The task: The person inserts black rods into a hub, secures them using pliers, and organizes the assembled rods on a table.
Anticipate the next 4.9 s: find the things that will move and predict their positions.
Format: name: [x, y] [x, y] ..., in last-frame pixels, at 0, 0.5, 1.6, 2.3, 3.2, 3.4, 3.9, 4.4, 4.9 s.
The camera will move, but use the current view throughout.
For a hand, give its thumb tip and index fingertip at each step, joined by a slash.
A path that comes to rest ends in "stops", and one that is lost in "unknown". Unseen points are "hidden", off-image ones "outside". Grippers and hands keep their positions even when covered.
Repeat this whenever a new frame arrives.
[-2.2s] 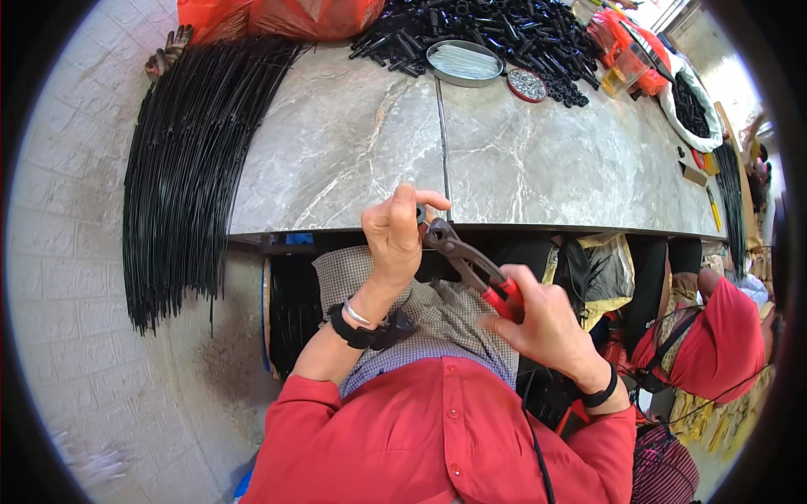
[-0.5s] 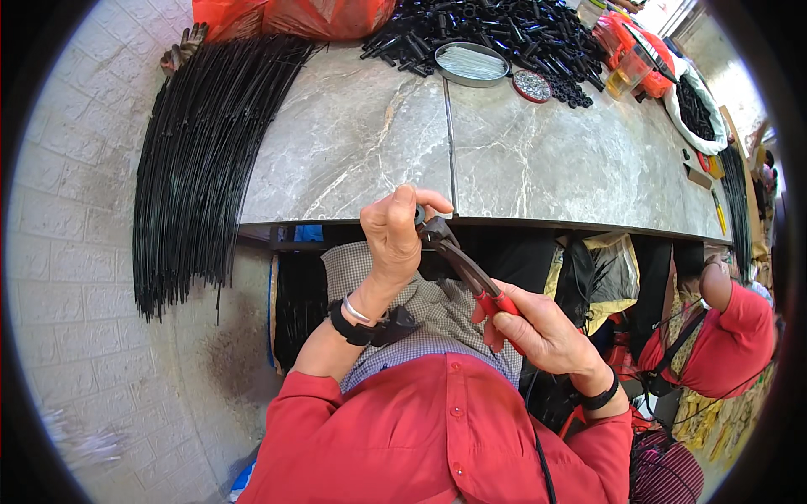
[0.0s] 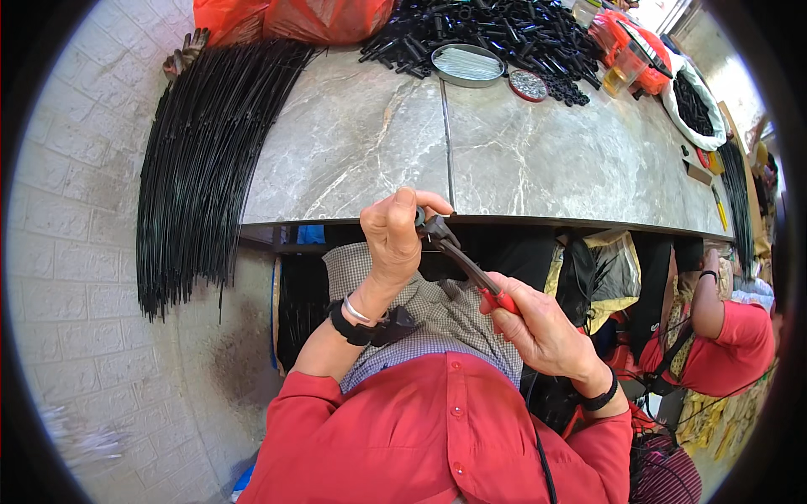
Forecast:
red-handled pliers: [485, 285] [483, 283] [544, 166] stops
black rod bundle with hub: [420, 219] [415, 207] [416, 190] [423, 191] [415, 235] [408, 225] [414, 215] [423, 219] [427, 220]
small metal fastener: hidden hidden hidden [535, 78] [434, 223] [424, 219] [429, 211] [438, 218] hidden
left hand: [400, 186]/[438, 211] [393, 177]/[436, 203] [404, 197]/[432, 196] [413, 199]/[437, 193] [406, 251]/[430, 191] [403, 240]/[422, 188] [413, 228]/[424, 181] [423, 232]/[431, 181] [425, 234]/[441, 188]
right hand: [497, 316]/[483, 276] [494, 307]/[495, 293] [530, 93]/[530, 94] [533, 75]/[531, 82] [454, 217]/[439, 212] [436, 221]/[425, 218] [441, 213]/[428, 211] [449, 220]/[439, 217] [453, 213]/[458, 194]

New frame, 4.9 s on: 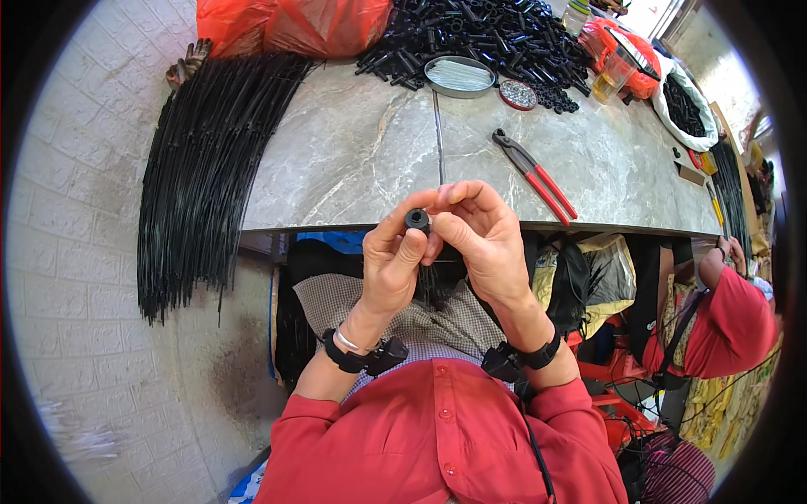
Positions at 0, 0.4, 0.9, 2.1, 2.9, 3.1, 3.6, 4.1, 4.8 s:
red-handled pliers: [535, 174] [535, 174] [516, 188] [475, 306] [491, 308] [493, 311] [470, 299] [537, 168] [532, 184]
black rod bundle with hub: [417, 224] [389, 219] [359, 219] [399, 251] [400, 251] [404, 252] [403, 246] [369, 232] [540, 280]
left hand: [416, 237]/[431, 194] [373, 213]/[400, 192] [319, 186]/[365, 206] [380, 212]/[430, 253] [382, 214]/[434, 244] [386, 215]/[436, 244] [384, 212]/[430, 247] [336, 219]/[386, 202] [424, 329]/[388, 274]
right hand: [442, 217]/[447, 199] [498, 187]/[518, 158] [505, 210]/[504, 207] [499, 327]/[476, 319] [510, 330]/[483, 316] [511, 333]/[486, 323] [480, 331]/[486, 314] [541, 196]/[547, 168] [553, 303]/[548, 310]

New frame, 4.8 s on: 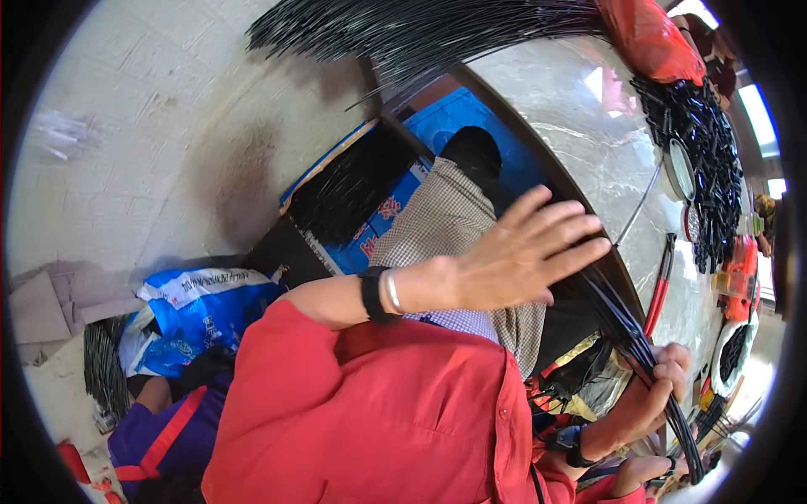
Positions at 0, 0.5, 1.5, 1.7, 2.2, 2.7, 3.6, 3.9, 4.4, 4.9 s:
black rod bundle with hub: [637, 346] [393, 221] [348, 190] hidden hidden hidden hidden hidden hidden hidden
left hand: [544, 302]/[603, 245] [350, 250]/[344, 244] [353, 254]/[346, 248] [367, 263]/[363, 252] [365, 274]/[366, 267] [304, 305]/[299, 295] [302, 294]/[306, 280] [300, 297]/[298, 287] [399, 183]/[392, 167] [428, 94]/[449, 56]
right hand: [661, 370]/[653, 372] [509, 263]/[516, 225] [546, 295]/[546, 283] [547, 295]/[546, 282] [617, 260]/[617, 250] [618, 248]/[619, 239] [617, 249]/[617, 240] [618, 244]/[617, 233] [611, 249]/[610, 241] [597, 295]/[597, 287]

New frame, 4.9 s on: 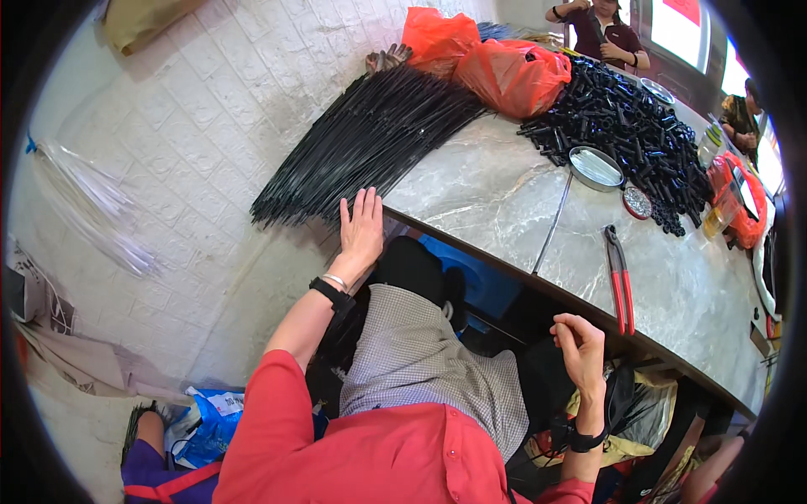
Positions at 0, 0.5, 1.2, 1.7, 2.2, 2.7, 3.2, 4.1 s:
bunch of thin black rods: hidden [423, 165] [421, 187] [432, 195] [437, 196] [438, 204] [445, 208] [446, 206]
left hand: [376, 229]/[376, 196] [418, 247]/[415, 218] [391, 180]/[383, 177] [412, 208]/[406, 210] [409, 248]/[396, 256] [408, 251]/[404, 261] [408, 252]/[405, 259] [406, 254]/[395, 263]
right hand: [560, 327]/[556, 320] [560, 324]/[557, 319] [566, 344]/[563, 339] [542, 336]/[538, 329] [443, 251]/[438, 256] [417, 238]/[418, 249] [427, 242]/[423, 249] [427, 242]/[423, 248]

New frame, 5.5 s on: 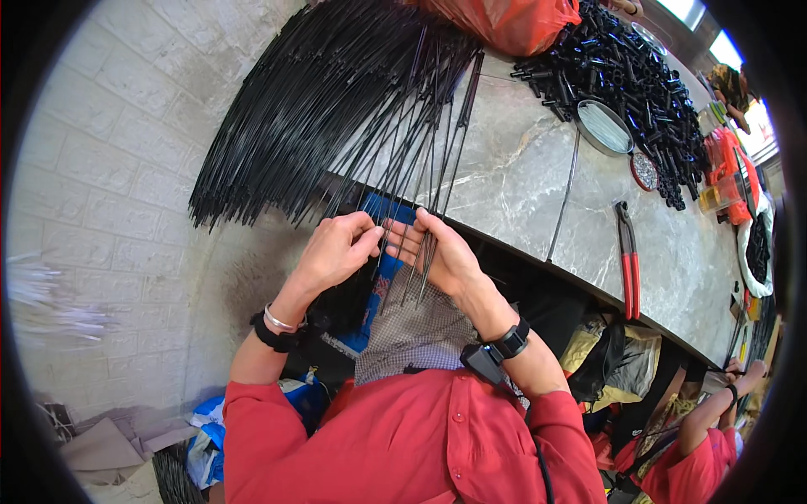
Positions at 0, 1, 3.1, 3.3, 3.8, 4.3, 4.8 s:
bunch of thin black rods: [439, 176] [438, 176] [448, 161] [456, 159] [542, 139] [624, 159] [634, 219]
left hand: [378, 231]/[372, 239] [356, 222]/[346, 232] [346, 183]/[341, 180] [394, 133]/[385, 124] [402, 95]/[405, 69] [488, 80]/[479, 79] [625, 211]/[619, 220]
right hand: [424, 208]/[413, 222] [425, 206]/[418, 224] [439, 208]/[418, 217] [441, 209]/[422, 214] [549, 188]/[527, 194] [607, 225]/[580, 219] [601, 305]/[568, 295]

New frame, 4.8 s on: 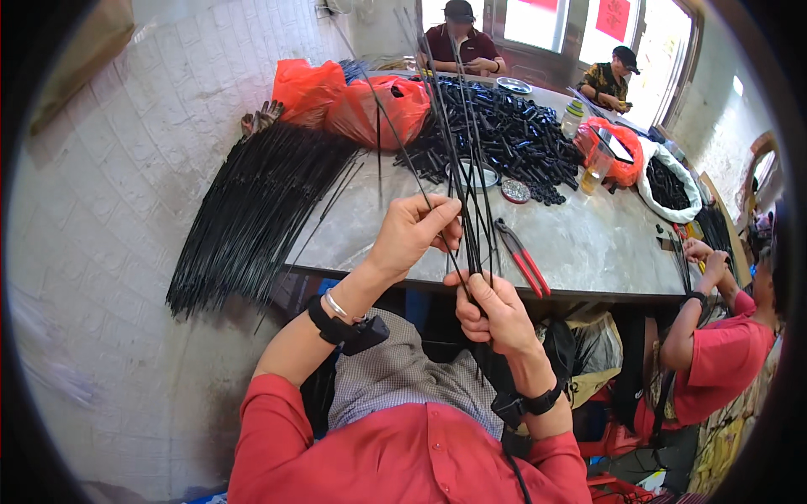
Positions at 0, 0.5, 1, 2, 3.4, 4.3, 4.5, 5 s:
bunch of thin black rods: [467, 208] [454, 219] [469, 215] [446, 210] [454, 275] [459, 238] [457, 238] [480, 223]
left hand: [455, 206]/[460, 216] [464, 220]/[457, 234] [463, 214]/[467, 232] [448, 216]/[459, 208] [459, 318]/[468, 315] [471, 234]/[482, 220] [472, 236]/[483, 218] [467, 273]/[477, 269]
right hand: [474, 274]/[449, 280] [474, 281]/[457, 286] [487, 267]/[474, 272] [458, 275]/[447, 274] [452, 357]/[438, 358] [493, 331]/[476, 329] [492, 327]/[473, 324] [508, 298]/[485, 295]

